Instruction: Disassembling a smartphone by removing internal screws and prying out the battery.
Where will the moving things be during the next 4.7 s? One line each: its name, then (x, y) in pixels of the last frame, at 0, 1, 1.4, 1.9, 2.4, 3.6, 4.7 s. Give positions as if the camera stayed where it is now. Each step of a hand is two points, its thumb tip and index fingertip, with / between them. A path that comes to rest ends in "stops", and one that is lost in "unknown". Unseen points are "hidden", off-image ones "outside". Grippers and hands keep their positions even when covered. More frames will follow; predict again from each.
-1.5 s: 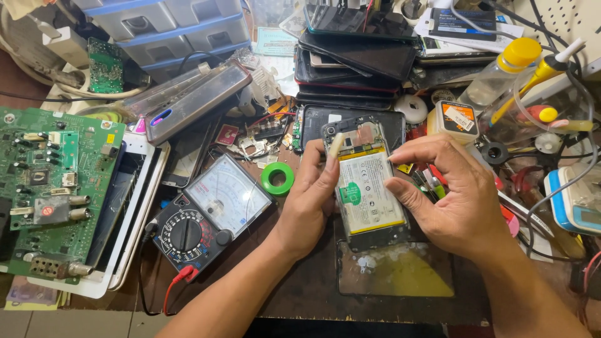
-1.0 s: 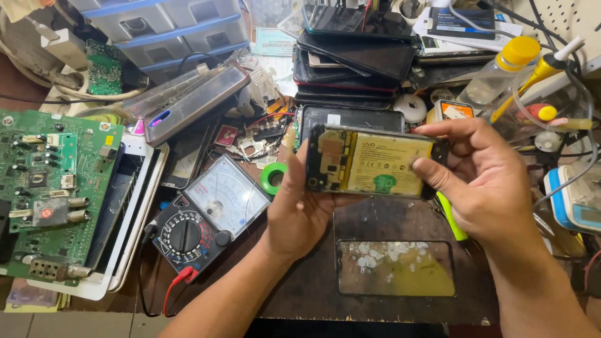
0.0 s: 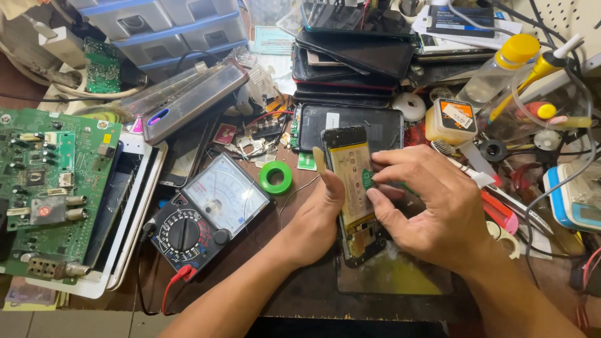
opened black smartphone body: (355, 195) (357, 198) (357, 197) (366, 195) (370, 193) (357, 194) (359, 196)
white phone battery with yellow edges: (355, 184) (359, 187) (359, 186) (369, 184) (372, 184) (359, 184) (361, 196)
left hand: (331, 174)/(376, 157) (354, 197)/(379, 152) (357, 200)/(362, 142) (371, 215)/(364, 138) (377, 193)/(394, 161) (367, 186)/(384, 165) (369, 171)/(341, 148)
right hand: (373, 189)/(378, 180) (380, 184)/(382, 180) (376, 192)/(379, 183) (377, 195)/(387, 190) (405, 193)/(404, 194) (396, 196)/(403, 182) (387, 175)/(393, 173)

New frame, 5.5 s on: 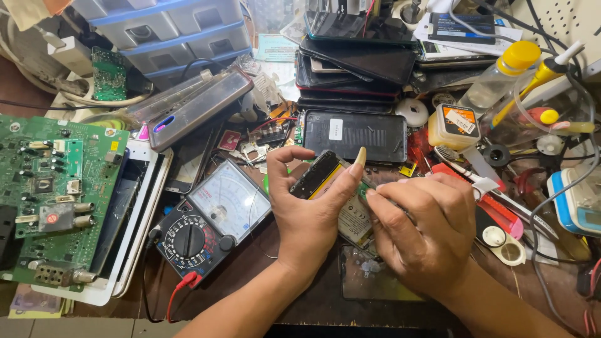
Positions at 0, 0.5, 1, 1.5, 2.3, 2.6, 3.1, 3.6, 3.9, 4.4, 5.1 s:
opened black smartphone body: (340, 199) (367, 206) (355, 218) (359, 218) (357, 215) (352, 214) (358, 219) (357, 224) (357, 230) (348, 225) (348, 214)
white phone battery with yellow edges: (346, 205) (370, 203) (357, 212) (359, 215) (357, 209) (353, 209) (359, 212) (359, 220) (359, 228) (358, 222) (367, 207)
left hand: (353, 168)/(315, 162) (354, 176)/(343, 155) (340, 217)/(376, 169) (357, 226)/(367, 181) (314, 178)/(372, 190) (309, 179)/(373, 185) (320, 186)/(380, 186) (343, 183)/(387, 204) (353, 186)/(392, 185) (352, 186)/(383, 188) (334, 168)/(372, 195)
right hand: (378, 195)/(369, 192) (397, 178)/(404, 177) (377, 188)/(383, 185) (377, 185)/(383, 186) (381, 188)/(386, 186) (382, 191)/(387, 192) (373, 193)/(383, 197) (377, 203)/(383, 211) (379, 205)/(385, 214) (391, 206)/(404, 218) (379, 213)/(403, 177)

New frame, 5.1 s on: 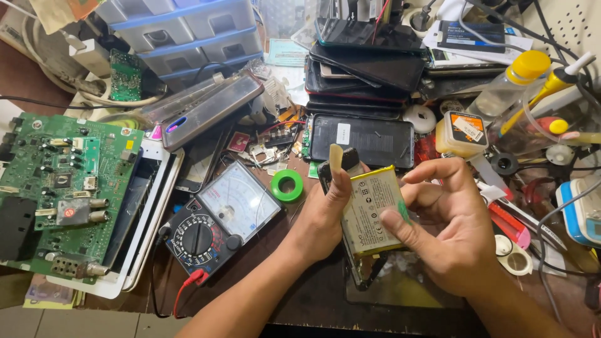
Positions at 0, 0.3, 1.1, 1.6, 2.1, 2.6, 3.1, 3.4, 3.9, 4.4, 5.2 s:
opened black smartphone body: (355, 218) (356, 222) (360, 223) (361, 226) (367, 243) (369, 245) (359, 240) (357, 250) (345, 262) (358, 230) (358, 229)
white phone battery with yellow edges: (375, 211) (377, 209) (378, 214) (384, 222) (397, 246) (401, 254) (411, 249) (413, 250) (413, 261) (418, 238) (451, 180)
left hand: (343, 172)/(380, 200) (354, 170)/(377, 193) (340, 173)/(393, 198) (353, 180)/(376, 221) (388, 197)/(380, 217) (398, 209)/(375, 237) (374, 199)/(409, 198) (374, 201)/(410, 192) (389, 221)/(403, 269) (354, 183)/(387, 166) (358, 182)/(377, 194)
right hand: (386, 218)/(411, 183) (395, 205)/(407, 175) (385, 215)/(382, 164) (382, 219)/(390, 184) (367, 237)/(386, 207) (375, 232)/(384, 227) (389, 223)/(395, 219) (389, 228)/(393, 220) (386, 238)/(396, 239) (396, 213)/(400, 206) (444, 180)/(478, 168)

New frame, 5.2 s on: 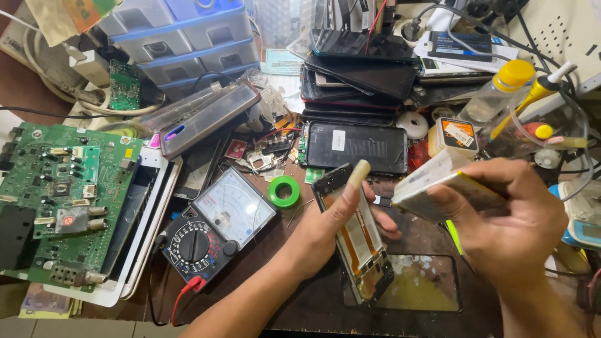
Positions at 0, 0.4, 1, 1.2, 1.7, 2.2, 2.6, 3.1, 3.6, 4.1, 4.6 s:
opened black smartphone body: (354, 235) (366, 233) (357, 228) (361, 234) (361, 235) (348, 218) (345, 218) (331, 218) (347, 214) (344, 219) (346, 220)
white phone battery with yellow edges: (443, 186) (398, 205) (396, 216) (396, 222) (393, 222) (375, 201) (369, 204) (377, 217) (403, 200) (391, 196) (391, 197)
orange flex ribbon cable: (364, 225) (364, 210) (372, 226) (374, 233) (374, 233) (361, 224) (348, 216) (328, 204) (352, 204) (346, 195) (349, 198)
left hand: (353, 189)/(372, 200) (385, 219)/(377, 194) (374, 201)/(380, 197) (377, 200)/(396, 216) (371, 198)/(393, 199) (331, 180)/(363, 174) (323, 188)/(353, 178) (338, 243)/(342, 184) (352, 236)/(352, 180) (367, 203)/(375, 174) (372, 203)/(372, 179)
right hand: (436, 186)/(469, 174) (384, 223)/(406, 219) (441, 237)/(416, 183) (408, 196)/(428, 174) (424, 184)/(446, 179) (425, 201)/(419, 192) (417, 217)/(401, 214) (439, 212)/(438, 194) (418, 218)/(427, 157) (403, 210)/(417, 163) (423, 179)/(433, 182)

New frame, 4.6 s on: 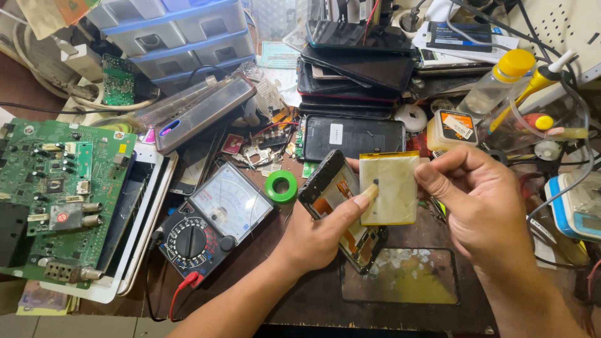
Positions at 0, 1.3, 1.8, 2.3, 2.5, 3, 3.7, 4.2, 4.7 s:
opened black smartphone body: (343, 212) (346, 215) (341, 208) (347, 211) (344, 209) (352, 216) (357, 223) (347, 217) (342, 210)
white phone battery with yellow edges: (389, 189) (395, 190) (382, 174) (393, 168) (385, 167) (402, 186) (415, 204) (398, 200) (391, 186)
orange flex ribbon cable: (346, 190) (343, 187) (336, 182) (356, 201) (355, 199) (360, 206) (367, 212) (348, 192) (343, 189)
left hand: (369, 194)/(369, 170) (361, 191)/(372, 168) (350, 186)/(354, 160) (330, 214)/(363, 187) (324, 211)/(361, 185) (370, 201)/(375, 173) (379, 214)/(383, 183) (365, 192)/(375, 176) (359, 190)/(368, 171)
right hand: (421, 170)/(432, 173) (428, 164)/(430, 153) (406, 185)/(438, 157) (403, 182)/(403, 176) (423, 168)/(403, 175) (387, 202)/(421, 140) (404, 179)/(424, 162) (439, 154)/(406, 153) (412, 173)/(416, 170)

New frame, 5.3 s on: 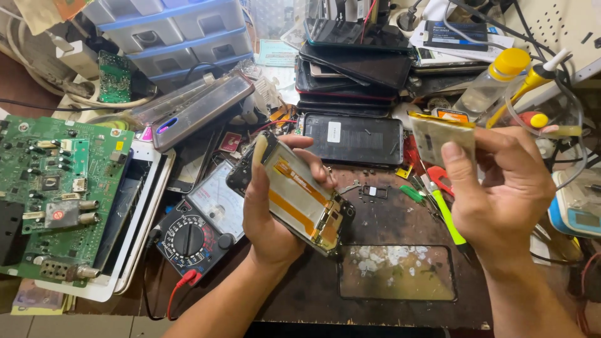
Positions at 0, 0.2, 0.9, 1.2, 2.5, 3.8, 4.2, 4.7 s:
opened black smartphone body: (293, 194) (299, 198) (325, 212) (327, 211) (335, 217) (333, 215) (337, 220) (342, 232)
white phone battery with yellow edges: (441, 143) (386, 139) (363, 140) (363, 139) (366, 145) stops
orange flex ribbon cable: (302, 184) (306, 187) (336, 202) (335, 199) (342, 207) (339, 208) (345, 209) (391, 199)
left hand: (258, 168)/(308, 146) (260, 170)/(317, 151) (254, 162)/(351, 153) (261, 158)/(347, 152) (299, 155)/(359, 170) (295, 148)/(355, 174) (298, 150)/(362, 177) (325, 156)/(390, 204)
right hand: (452, 144)/(461, 139) (405, 147)/(397, 131) (367, 160)/(347, 139) (373, 159)/(358, 134) (354, 235)/(355, 229) (360, 251)/(349, 234) (372, 228)/(365, 228) (445, 189)/(428, 190)

